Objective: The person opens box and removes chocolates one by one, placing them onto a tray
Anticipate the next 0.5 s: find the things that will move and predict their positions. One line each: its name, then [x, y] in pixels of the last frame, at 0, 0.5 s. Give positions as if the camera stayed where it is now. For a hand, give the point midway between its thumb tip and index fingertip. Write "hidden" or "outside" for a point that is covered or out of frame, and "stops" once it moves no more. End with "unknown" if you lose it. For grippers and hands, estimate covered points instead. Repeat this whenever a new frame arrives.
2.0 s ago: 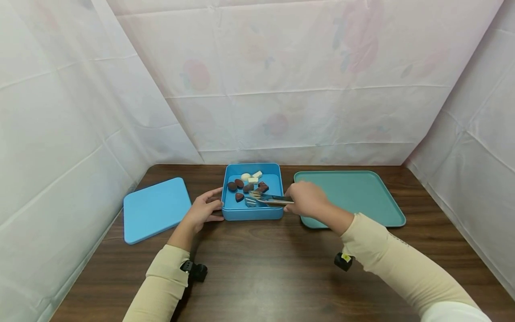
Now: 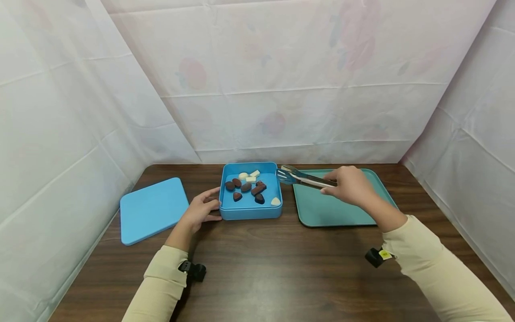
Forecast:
metal tongs with dark slotted tips: [309, 179] [320, 180]

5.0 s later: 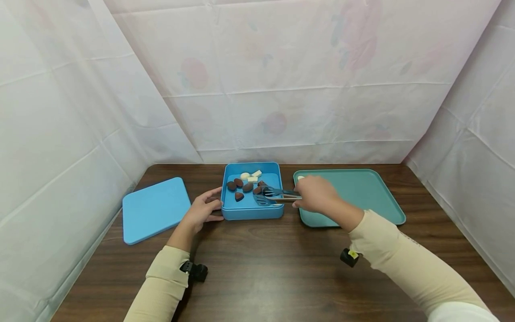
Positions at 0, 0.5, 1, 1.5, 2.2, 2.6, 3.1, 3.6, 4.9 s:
metal tongs with dark slotted tips: [283, 196] [280, 196] [283, 192] [289, 186] [311, 180] [322, 183] [333, 188] [335, 199] [334, 198]
dark heart-shaped chocolate: [263, 199] [262, 198] [262, 194] [267, 185] [286, 177] [299, 179] [309, 184] [311, 195] [308, 199]
right hand: [289, 205] [289, 207] [290, 203] [295, 194] [318, 187] [331, 191] [341, 198] [343, 209] [342, 206]

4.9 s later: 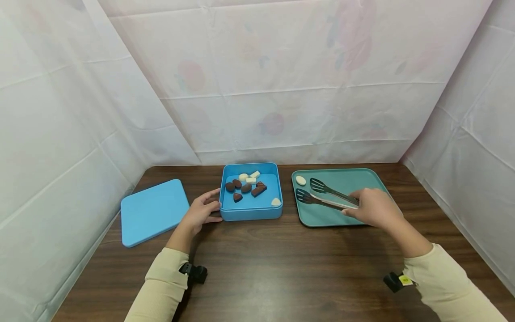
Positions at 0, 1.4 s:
metal tongs with dark slotted tips: [332, 197] [290, 185]
right hand: [340, 205] [300, 192]

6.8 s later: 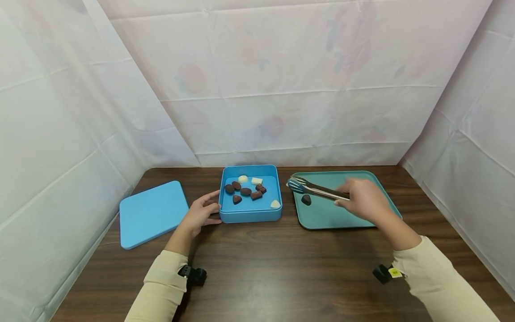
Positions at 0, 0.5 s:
metal tongs with dark slotted tips: [319, 190] [334, 203]
white bar-shaped chocolate: [295, 184] [307, 197]
right hand: [330, 199] [343, 211]

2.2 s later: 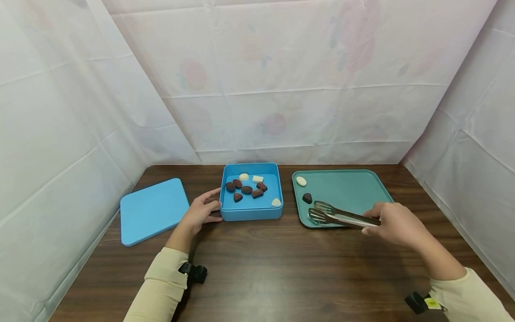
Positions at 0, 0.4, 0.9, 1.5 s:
metal tongs with dark slotted tips: [345, 216] [348, 213] [344, 210] [336, 201]
right hand: [357, 226] [359, 223] [356, 220] [347, 209]

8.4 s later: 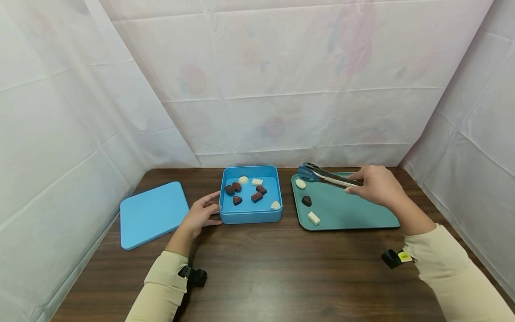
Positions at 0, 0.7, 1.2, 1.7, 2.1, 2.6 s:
metal tongs with dark slotted tips: [332, 177] [341, 179] [343, 181] [343, 184] stops
brown oval chocolate: [307, 173] [317, 172] [321, 175] [321, 178] stops
right hand: [341, 187] [351, 188] [351, 191] [348, 193] stops

